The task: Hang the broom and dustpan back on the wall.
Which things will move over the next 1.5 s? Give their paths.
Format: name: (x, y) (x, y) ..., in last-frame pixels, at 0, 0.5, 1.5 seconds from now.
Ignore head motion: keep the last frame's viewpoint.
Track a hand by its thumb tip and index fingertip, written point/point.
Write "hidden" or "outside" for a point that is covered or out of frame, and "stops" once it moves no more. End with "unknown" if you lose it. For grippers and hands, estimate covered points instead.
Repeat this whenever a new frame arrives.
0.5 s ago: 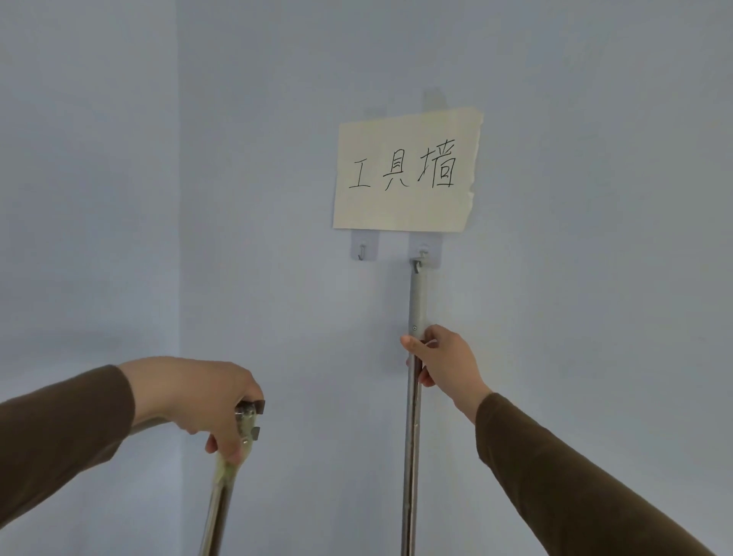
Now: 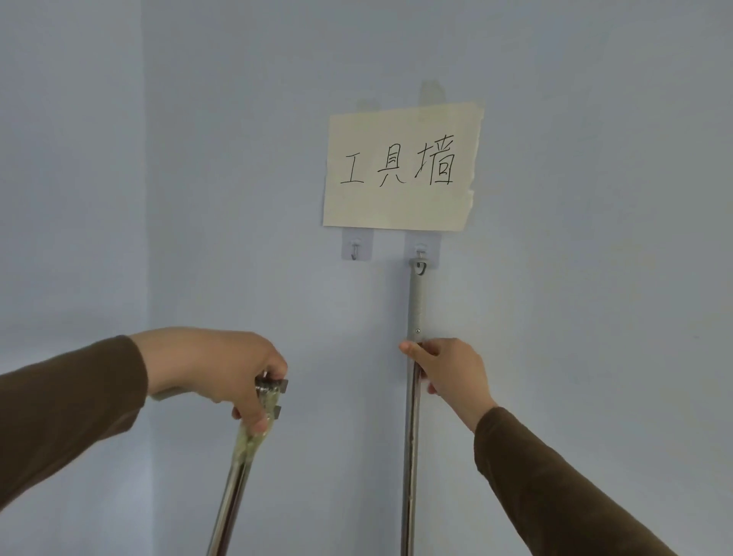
broom with metal pole and gray grip: (412, 401) (412, 386) (412, 386)
dustpan pole with curved black handle: (233, 495) (311, 391) (331, 385)
left hand: (265, 433)/(259, 407) (354, 294)/(363, 276) (350, 341)/(350, 340)
right hand: (403, 339)/(427, 371) (299, 387)/(306, 399) (329, 367)/(328, 375)

